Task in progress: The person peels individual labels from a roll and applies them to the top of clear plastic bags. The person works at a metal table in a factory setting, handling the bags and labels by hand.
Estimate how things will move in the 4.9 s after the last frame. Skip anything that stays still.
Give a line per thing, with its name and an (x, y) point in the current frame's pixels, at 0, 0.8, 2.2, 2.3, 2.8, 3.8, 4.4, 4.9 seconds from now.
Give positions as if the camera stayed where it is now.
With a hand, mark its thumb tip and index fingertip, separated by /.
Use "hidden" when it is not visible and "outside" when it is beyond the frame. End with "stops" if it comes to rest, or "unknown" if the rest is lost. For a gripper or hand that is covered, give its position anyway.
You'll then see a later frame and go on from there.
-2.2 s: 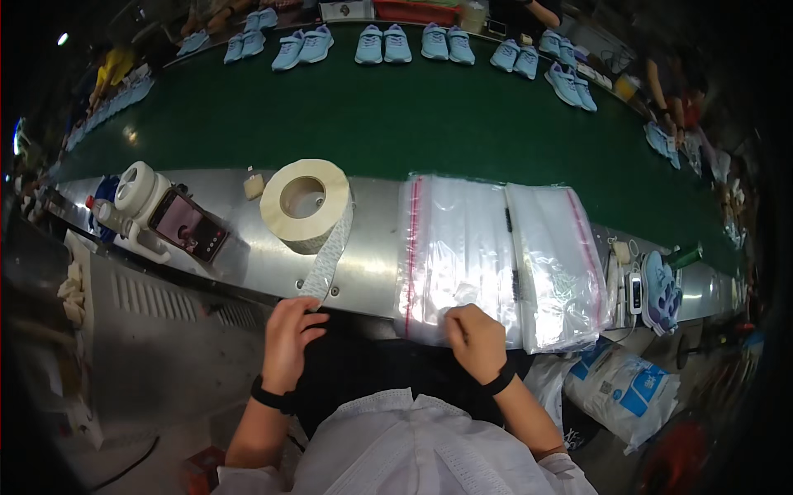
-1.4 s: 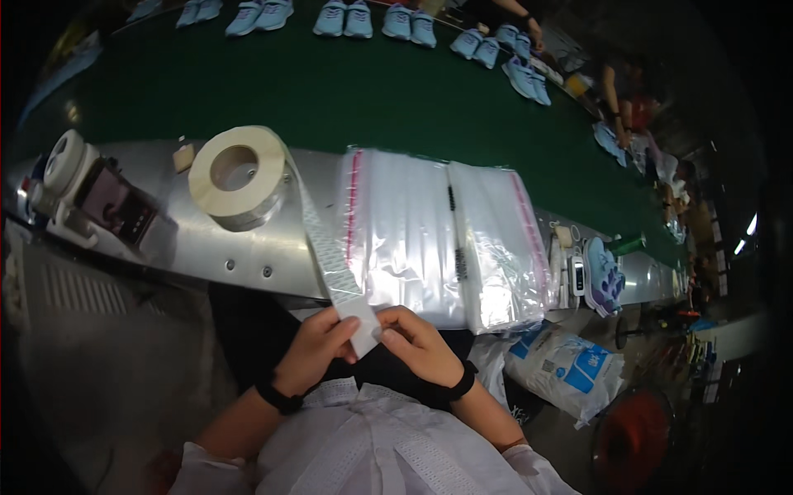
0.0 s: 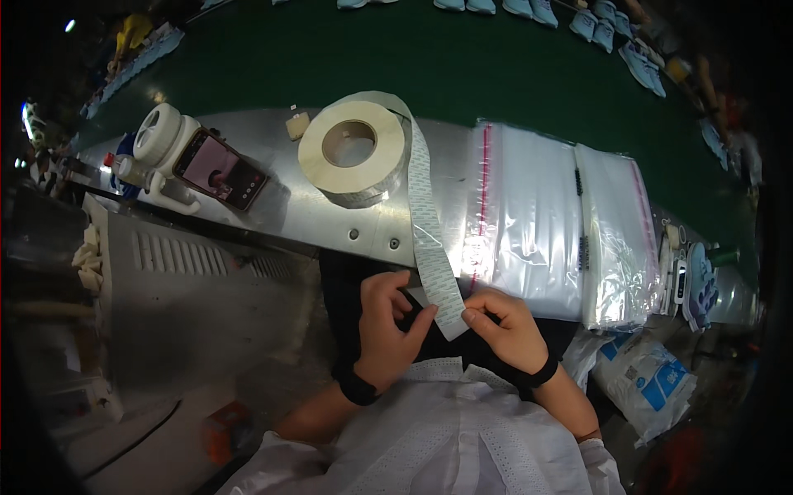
clear plastic bag: (527, 220) (527, 220) (536, 228) (557, 226) (617, 240) stops
small white label: hidden (496, 267) (535, 262) (556, 255) hidden hidden hidden hidden
small white label: hidden hidden hidden hidden hidden (457, 274) (477, 239) (536, 242)
left hand: (431, 310)/(413, 281) (474, 256)/(486, 263) (343, 266)/(339, 255) (357, 278)/(353, 263) (452, 299)/(459, 295) (447, 266)/(451, 264) (463, 228)/(481, 231) (536, 238)/(531, 239)
right hand: (467, 316)/(465, 314) (507, 271)/(521, 267) (578, 264)/(569, 265) (609, 268)/(600, 269) (610, 306)/(611, 299) (485, 309)/(493, 310) (507, 262)/(525, 256) (572, 253)/(563, 259)

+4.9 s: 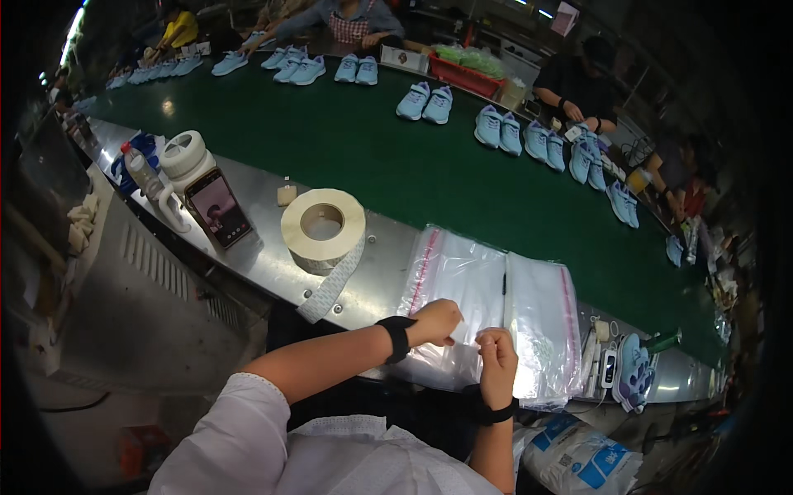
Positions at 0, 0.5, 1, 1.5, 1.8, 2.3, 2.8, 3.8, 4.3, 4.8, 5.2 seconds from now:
clear plastic bag: (456, 303) (448, 308) (551, 326) (536, 329) stops
small white label: (460, 329) (512, 346) (553, 357) hidden hidden hidden hidden hidden hidden hidden hidden
small white label: hidden hidden hidden hidden hidden hidden hidden (414, 315) (412, 313) (456, 335) (452, 340)
left hand: (460, 326)/(456, 327) (383, 326)/(394, 328) (299, 336)/(298, 329) (374, 370)/(382, 372) (354, 315)/(363, 320) (357, 391)/(356, 379) (374, 385)/(371, 378) (398, 305)/(417, 307) (400, 300)/(413, 311) (457, 318)/(464, 333) (285, 313)/(291, 311)
right hand: (487, 337)/(479, 342) (422, 372)/(425, 355) (583, 376)/(578, 378) (412, 385)/(407, 374) (404, 362)/(401, 365) (380, 399)/(385, 400) (379, 388)/(378, 389) (442, 345)/(451, 347) (454, 341)/(456, 344) (451, 353)/(457, 343) (456, 350)/(453, 352)

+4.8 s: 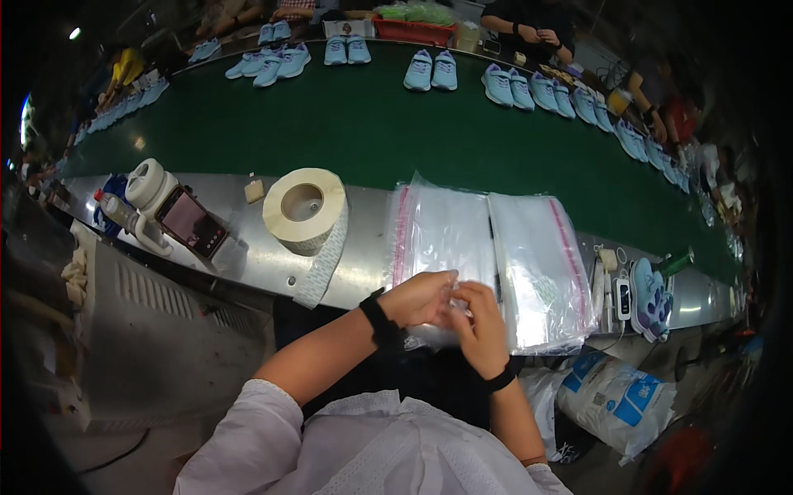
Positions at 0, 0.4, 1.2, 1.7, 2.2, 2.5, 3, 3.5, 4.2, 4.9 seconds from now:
clear plastic bag: (442, 254) (443, 263) (538, 272) (538, 272) (538, 272) (538, 272) (538, 272) (538, 272) (538, 272) hidden
clear plastic bag: hidden hidden (438, 263) (438, 263) (438, 263) (438, 263) (438, 263) (439, 259) (441, 263) (540, 271)
small white label: hidden hidden hidden hidden hidden hidden (431, 279) (444, 284) (457, 294) hidden
left hand: (453, 274)/(464, 289) (282, 304)/(289, 302) (384, 324)/(398, 324) (394, 333)/(379, 312) (403, 338)/(398, 334) (395, 336)/(395, 337) (416, 274)/(430, 272) (438, 270)/(442, 272) (340, 299)/(356, 304) (344, 336)/(344, 334)
right hand: (452, 312)/(456, 300) (458, 307)/(456, 309) (433, 354)/(429, 345) (417, 348)/(419, 350) (406, 338)/(407, 341) (405, 339)/(413, 347) (438, 304)/(454, 295) (486, 297)/(483, 301) (449, 312)/(446, 308) (447, 353)/(448, 347)

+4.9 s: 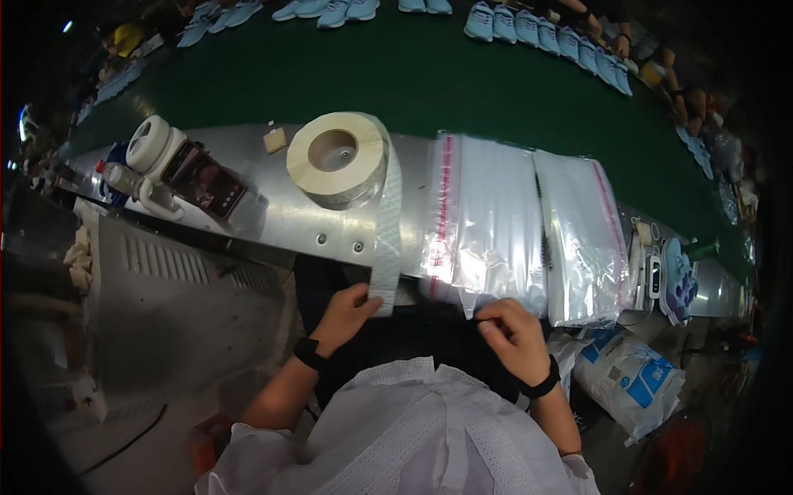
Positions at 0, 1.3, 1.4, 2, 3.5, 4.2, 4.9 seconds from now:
clear plastic bag: (486, 223) (486, 223) (486, 223) (486, 223) (485, 215) (572, 223) (584, 239)
small white label: hidden hidden hidden (465, 248) (493, 255) (574, 245) hidden
left hand: (375, 299)/(375, 297) (427, 317)/(421, 309) (425, 313)/(420, 309) (444, 237)/(462, 232) (448, 241)/(465, 254) (356, 291)/(350, 293) (402, 269)/(407, 261)
right hand: (491, 321)/(492, 314) (428, 315)/(434, 314) (427, 316)/(434, 314) (506, 256)/(516, 255) (487, 299)/(493, 275) (620, 261)/(612, 268) (436, 315)/(434, 317)

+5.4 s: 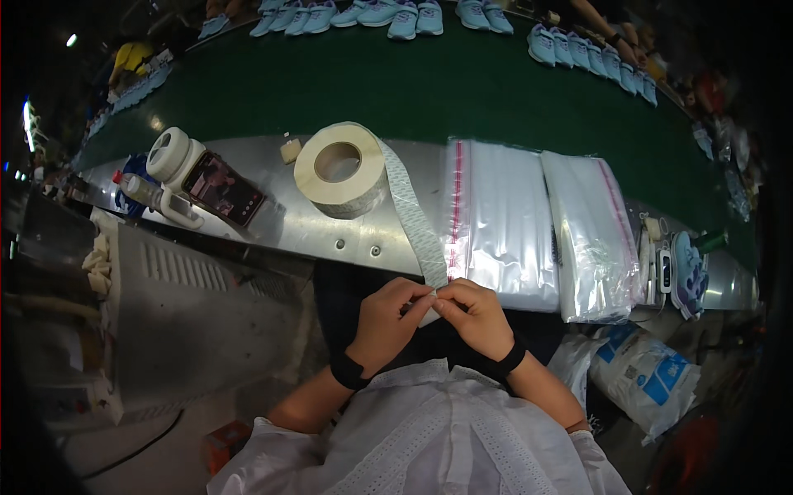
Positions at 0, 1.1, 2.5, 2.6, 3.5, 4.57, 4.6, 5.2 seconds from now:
clear plastic bag: (501, 224) (502, 220) (590, 236) stops
small white label: hidden hidden hidden hidden hidden (444, 253) (455, 245) (516, 234)
left hand: (430, 300)/(428, 291) (454, 222)/(470, 223) (400, 302)/(399, 287) (414, 298)/(420, 292) (424, 318)/(425, 296) (428, 245)/(450, 245) (441, 239)/(464, 238) (515, 222)/(514, 228)
right hand: (438, 303)/(436, 299) (516, 256)/(518, 259) (556, 295)/(553, 296) (478, 315)/(477, 307) (432, 317)/(432, 314) (476, 284)/(488, 281) (487, 265)/(502, 262) (537, 249)/(537, 250)

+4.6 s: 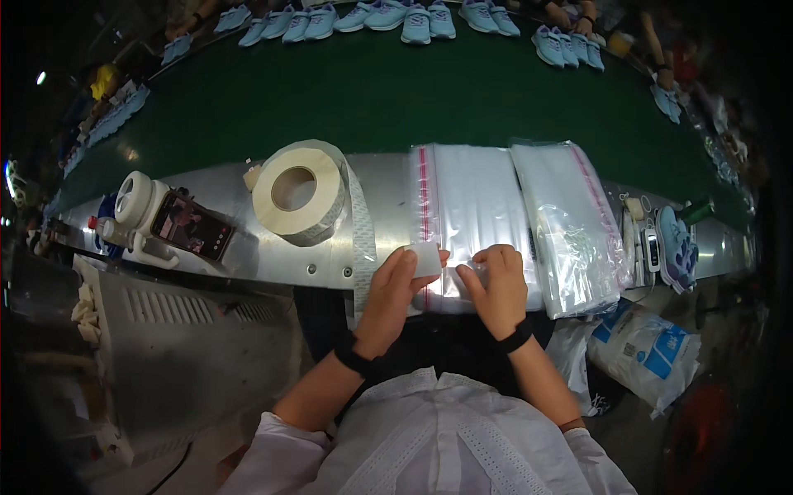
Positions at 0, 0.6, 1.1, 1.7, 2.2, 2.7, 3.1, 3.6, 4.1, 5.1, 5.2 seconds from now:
clear plastic bag: (472, 223) (469, 223) (476, 229) (570, 229) (573, 227) (573, 227) (573, 227) (573, 227) (573, 227) hidden hidden
clear plastic bag: hidden hidden hidden (474, 229) (474, 229) (474, 229) (474, 229) (472, 226) (469, 231) (572, 231) (572, 231)
small white label: (425, 259) (490, 236) (492, 252) (582, 255) hidden hidden hidden hidden hidden hidden hidden
small white label: hidden hidden hidden hidden hidden hidden (440, 246) (474, 233) (482, 257) hidden hidden
left hand: (410, 254)/(434, 249) (488, 224)/(488, 230) (356, 261)/(382, 255) (353, 321)/(348, 316) (387, 301)/(386, 293) (394, 309)/(398, 305) (417, 240)/(437, 237) (461, 224)/(469, 230) (414, 246)/(426, 244) (416, 296)/(427, 295) (408, 295)/(407, 285)
right hand: (463, 273)/(477, 268) (512, 252)/(512, 252) (467, 293)/(465, 286) (623, 283)/(626, 283) (434, 323)/(432, 322) (417, 318)/(420, 316) (460, 261)/(477, 254) (515, 257)/(512, 257) (461, 309)/(463, 291) (436, 313)/(432, 310) (433, 307)/(429, 304)

